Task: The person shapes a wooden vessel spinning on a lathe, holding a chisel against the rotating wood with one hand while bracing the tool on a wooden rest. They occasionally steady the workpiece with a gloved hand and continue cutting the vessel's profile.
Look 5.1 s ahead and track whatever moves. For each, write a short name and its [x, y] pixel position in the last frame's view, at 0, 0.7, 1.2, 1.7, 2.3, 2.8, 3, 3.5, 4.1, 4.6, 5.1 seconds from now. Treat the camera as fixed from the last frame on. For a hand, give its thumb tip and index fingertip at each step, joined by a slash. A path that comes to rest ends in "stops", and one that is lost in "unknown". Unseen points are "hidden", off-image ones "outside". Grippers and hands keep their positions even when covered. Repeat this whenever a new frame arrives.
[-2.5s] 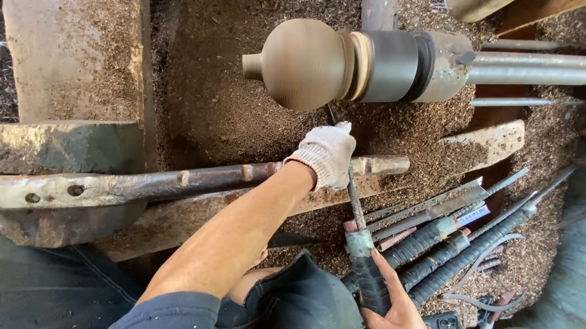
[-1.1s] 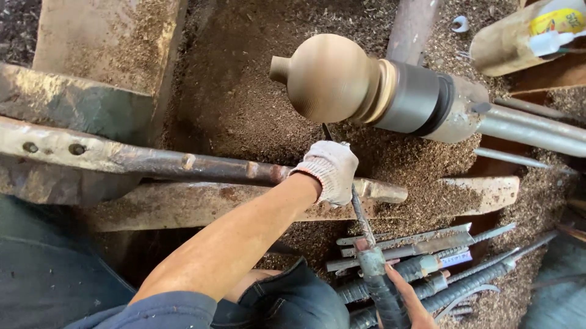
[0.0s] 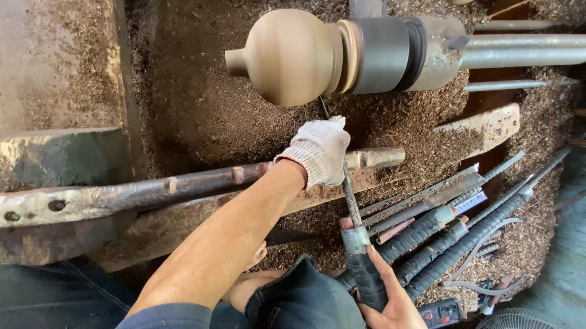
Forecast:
long chisel with black wrapped handle: [355, 222] [371, 219] [351, 219] [355, 219] [357, 213] [350, 219] [346, 220] [356, 227] [386, 209] [383, 213] [373, 214]
left hand: [332, 171]/[328, 155] [330, 174]/[323, 166] [326, 181]/[321, 164] [328, 180]/[322, 163] [327, 182]/[319, 165] [326, 183]/[319, 165] [326, 182]/[321, 162] [324, 164]/[338, 131] [340, 158]/[337, 139] stops
right hand: [358, 303]/[368, 247] [398, 308]/[391, 244] [360, 304]/[360, 243] [368, 305]/[367, 245] [375, 298]/[372, 237] [351, 300]/[356, 245] [348, 303]/[352, 245] [374, 321]/[377, 257] [417, 302]/[407, 236] [408, 302]/[401, 238] [390, 308]/[387, 248]

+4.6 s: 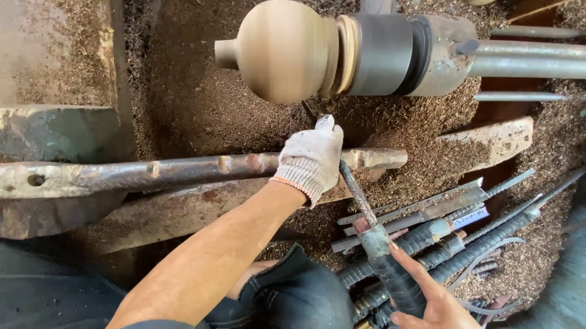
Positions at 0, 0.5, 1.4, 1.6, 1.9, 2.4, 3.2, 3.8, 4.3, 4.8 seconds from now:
long chisel with black wrapped handle: [371, 222] [360, 223] [344, 228] [342, 228] [353, 227] [348, 227] [336, 246] [347, 246] [362, 228] [360, 227]
left hand: [328, 164]/[327, 147] [328, 161]/[330, 144] [324, 160]/[333, 143] [323, 161]/[331, 144] [327, 157]/[329, 141] [324, 160]/[333, 141] [326, 79]/[322, 10] [317, 173]/[345, 142] [318, 168]/[321, 146] [320, 173]/[320, 146]
right hand: [391, 316]/[389, 248] [372, 320]/[374, 257] [340, 323]/[350, 261] [340, 323]/[348, 262] [352, 320]/[361, 256] [346, 324]/[354, 263] [339, 328]/[351, 279] [364, 322]/[374, 281] [373, 318]/[385, 252] [366, 316]/[381, 256]

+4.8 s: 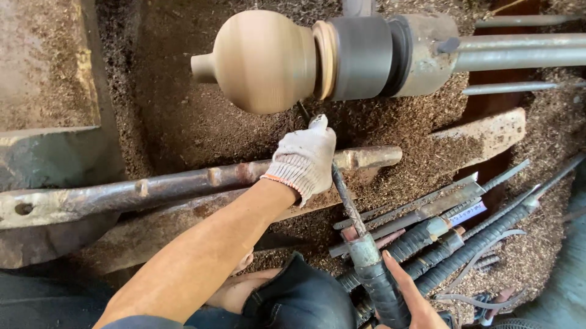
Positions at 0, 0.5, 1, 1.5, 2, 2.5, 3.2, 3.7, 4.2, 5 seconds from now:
right hand: [374, 320]/[385, 258] [362, 326]/[375, 262] [363, 328]/[375, 258] [388, 325]/[391, 257] [374, 328]/[380, 268] [355, 327]/[368, 264] [399, 321]/[393, 254] [379, 323]/[387, 257] [372, 324]/[378, 262] [352, 327]/[368, 262]

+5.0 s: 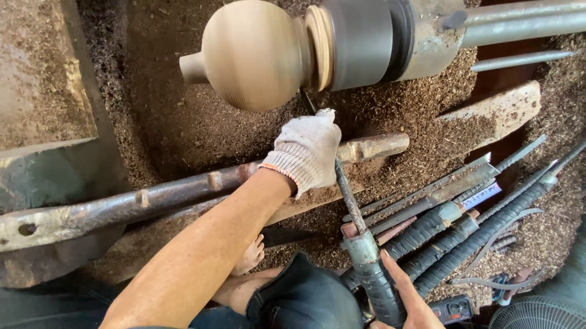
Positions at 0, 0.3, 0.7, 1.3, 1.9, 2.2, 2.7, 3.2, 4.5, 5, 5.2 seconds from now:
left hand: [322, 173]/[315, 135] [319, 170]/[315, 148] [325, 172]/[316, 148] [324, 171]/[318, 149] [319, 172]/[316, 150] [323, 171]/[317, 146] [323, 171]/[318, 147] [327, 178]/[320, 148] [319, 175]/[315, 150] [324, 173]/[317, 147] [326, 172]/[318, 141]
right hand: [368, 321]/[381, 255] [369, 321]/[384, 258] [384, 319]/[389, 253] [375, 323]/[384, 257] [381, 319]/[385, 253] [383, 321]/[389, 255] [375, 317]/[384, 254] [364, 315]/[377, 252] [376, 321]/[385, 259] [381, 320]/[385, 255] [380, 325]/[384, 258]

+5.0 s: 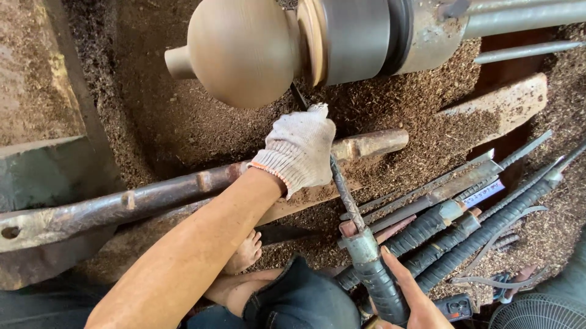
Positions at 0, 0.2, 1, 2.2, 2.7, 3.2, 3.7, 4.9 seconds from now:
long chisel with black wrapped handle: [358, 225] [357, 225] [352, 225] [358, 242] [360, 240] [363, 237] [367, 233] [377, 217]
left hand: [318, 173]/[310, 147] [320, 173]/[311, 141] [316, 175]/[312, 149] [317, 146]/[324, 122] [302, 98]/[312, 19] [211, 161]/[188, 111] [236, 194]/[272, 142] [314, 156]/[313, 141]
right hand: [378, 320]/[382, 254] [377, 324]/[381, 257] [360, 320]/[373, 253] [380, 300]/[380, 274] unknown

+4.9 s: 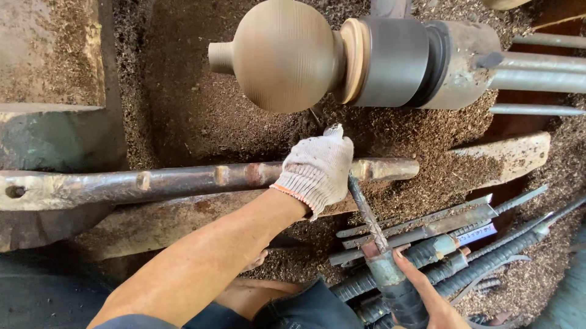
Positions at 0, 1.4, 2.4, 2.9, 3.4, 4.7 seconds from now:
long chisel with black wrapped handle: [381, 245] [378, 232] [354, 251] [356, 251] [345, 249] [353, 249]
left hand: [335, 178]/[336, 164] [332, 179]/[335, 164] [328, 191]/[327, 177] [330, 194]/[326, 177] [326, 195]/[327, 176] [329, 199]/[325, 183]
right hand: [393, 319]/[396, 255] [391, 309]/[393, 252] outside/[360, 260] [354, 325]/[363, 264] [343, 328]/[350, 265] [349, 327]/[361, 271]

